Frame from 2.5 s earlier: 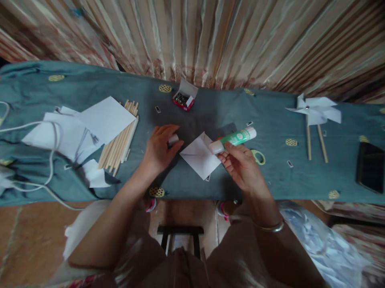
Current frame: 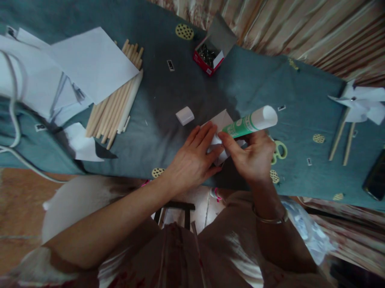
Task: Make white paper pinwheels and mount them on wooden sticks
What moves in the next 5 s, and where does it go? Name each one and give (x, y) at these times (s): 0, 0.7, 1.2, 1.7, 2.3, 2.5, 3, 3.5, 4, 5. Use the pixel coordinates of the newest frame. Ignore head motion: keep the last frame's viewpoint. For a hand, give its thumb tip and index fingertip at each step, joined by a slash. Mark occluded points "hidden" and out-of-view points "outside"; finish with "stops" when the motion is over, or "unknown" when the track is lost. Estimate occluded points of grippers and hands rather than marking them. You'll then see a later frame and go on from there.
green and white glue stick: (245, 126) (243, 132) (248, 132) (250, 128) (246, 128) (247, 130) (251, 128) (246, 128) (244, 133) (280, 122)
left hand: (218, 169)/(222, 147) (218, 168)/(221, 149) (218, 169)/(223, 148) (217, 168)/(223, 148) (217, 169)/(221, 148) (217, 169)/(223, 148) (218, 170)/(224, 148) (217, 169)/(221, 149) (216, 168)/(221, 149) (197, 126)/(192, 95)
right hand: (221, 134)/(229, 134) (219, 140)/(229, 136) (223, 140)/(230, 138) (224, 136)/(231, 139) (220, 138)/(227, 138) (222, 138)/(229, 137) (225, 136)/(232, 135) (220, 137)/(228, 136) (220, 142)/(228, 138) (279, 118)/(261, 123)

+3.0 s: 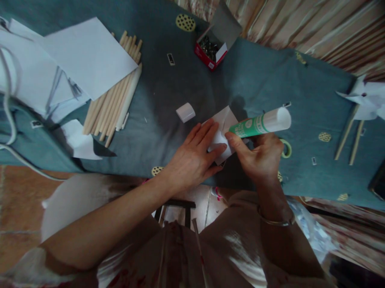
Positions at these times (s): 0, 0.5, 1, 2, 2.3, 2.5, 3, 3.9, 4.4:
green and white glue stick: (255, 126) (249, 125) (247, 131) (286, 120) (281, 129) (282, 131) (271, 130) (264, 132) (247, 129)
white glue stick cap: (186, 112) (186, 112) (186, 112) (186, 112) (188, 113) (202, 118) (215, 127) (220, 131) (217, 131)
left hand: (219, 169)/(226, 147) (218, 168)/(223, 148) (218, 167)/(223, 147) (199, 123)/(193, 90) (190, 121)/(190, 110) (202, 129)/(206, 112) (215, 137)/(221, 120) (219, 139)/(223, 122) (217, 138)/(219, 124)
right hand: (227, 134)/(235, 133) (222, 135)/(230, 134) (222, 140)/(230, 137) (284, 115)/(265, 121) (278, 123)/(261, 128) (287, 131)/(261, 129) (275, 130)/(252, 130) (265, 132)/(246, 132) (254, 133)/(239, 133)

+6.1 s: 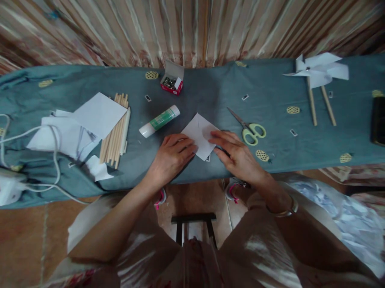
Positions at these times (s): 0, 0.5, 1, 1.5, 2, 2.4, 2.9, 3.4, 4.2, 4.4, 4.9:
left hand: (195, 154)/(198, 149) (195, 152)/(196, 149) (198, 163)/(200, 161) (200, 164)/(203, 157) (198, 160)/(203, 159) (199, 158)/(203, 157) (199, 158)/(203, 157) (199, 158)/(203, 157) (200, 159)/(202, 156) (200, 158)/(202, 155) (188, 149)/(192, 149)
right hand: (215, 149)/(206, 143) (215, 151)/(207, 145) (210, 169)/(206, 160) (206, 156)/(205, 158) (205, 155)/(205, 156) (206, 155)/(207, 156) (210, 153)/(202, 149) (211, 152)/(203, 148) (210, 155)/(199, 153) (211, 156)/(199, 152) (217, 149)/(208, 141)

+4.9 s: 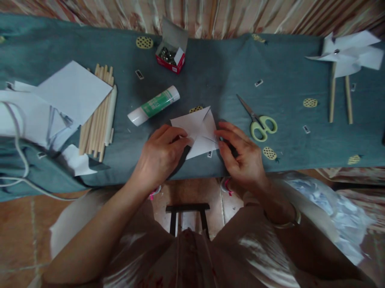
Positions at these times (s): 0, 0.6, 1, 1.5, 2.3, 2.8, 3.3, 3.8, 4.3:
right hand: (221, 144)/(212, 134) (216, 149)/(204, 139) (211, 153)/(198, 148) (210, 153)/(199, 148) (209, 151)/(196, 142) (203, 146)/(189, 139) (200, 146)/(187, 137) (214, 139)/(206, 124) (217, 146)/(209, 133)

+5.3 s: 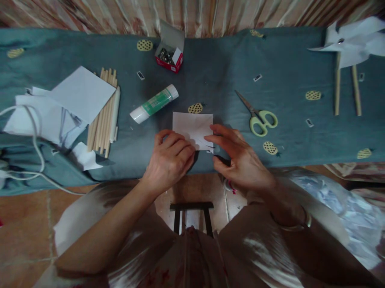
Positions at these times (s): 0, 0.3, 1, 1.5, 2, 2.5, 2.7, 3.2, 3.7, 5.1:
left hand: (195, 152)/(196, 154) (193, 158)/(196, 158) (194, 160)/(201, 155) (195, 157)/(200, 153) (194, 156)/(199, 152) (190, 154)/(195, 151) (191, 154)/(195, 151) (192, 152)/(195, 150) (191, 151)/(195, 150) (185, 144)/(191, 142)
right hand: (216, 155)/(203, 141) (210, 155)/(204, 153) (202, 145)/(200, 150) (202, 144)/(198, 148) (204, 143)/(199, 143) (206, 145)/(201, 146) (200, 146)/(200, 147) (202, 146)/(196, 145) (205, 148)/(192, 143) (219, 142)/(205, 127)

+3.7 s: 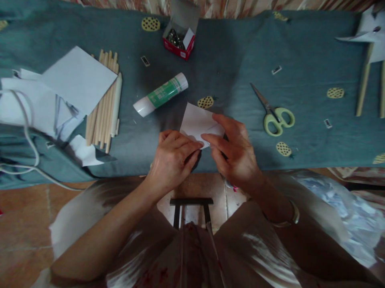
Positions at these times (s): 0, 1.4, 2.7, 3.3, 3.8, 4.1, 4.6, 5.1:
white paper square with diagonal cuts: (200, 130) (204, 128) (204, 132) (212, 143) stops
left hand: (200, 149)/(203, 148) (194, 141)/(199, 139) (207, 155)/(203, 155) (208, 167)/(205, 164) (206, 163)/(209, 158) (208, 166)/(217, 159) (207, 165)/(211, 161) (207, 163)/(212, 159)
right hand: (215, 146)/(201, 140) (230, 140)/(216, 123) (232, 155)/(222, 142) (217, 164)/(214, 165) (218, 156)/(218, 159) (219, 153)/(217, 156) (216, 153)/(218, 154) (215, 156)/(217, 158)

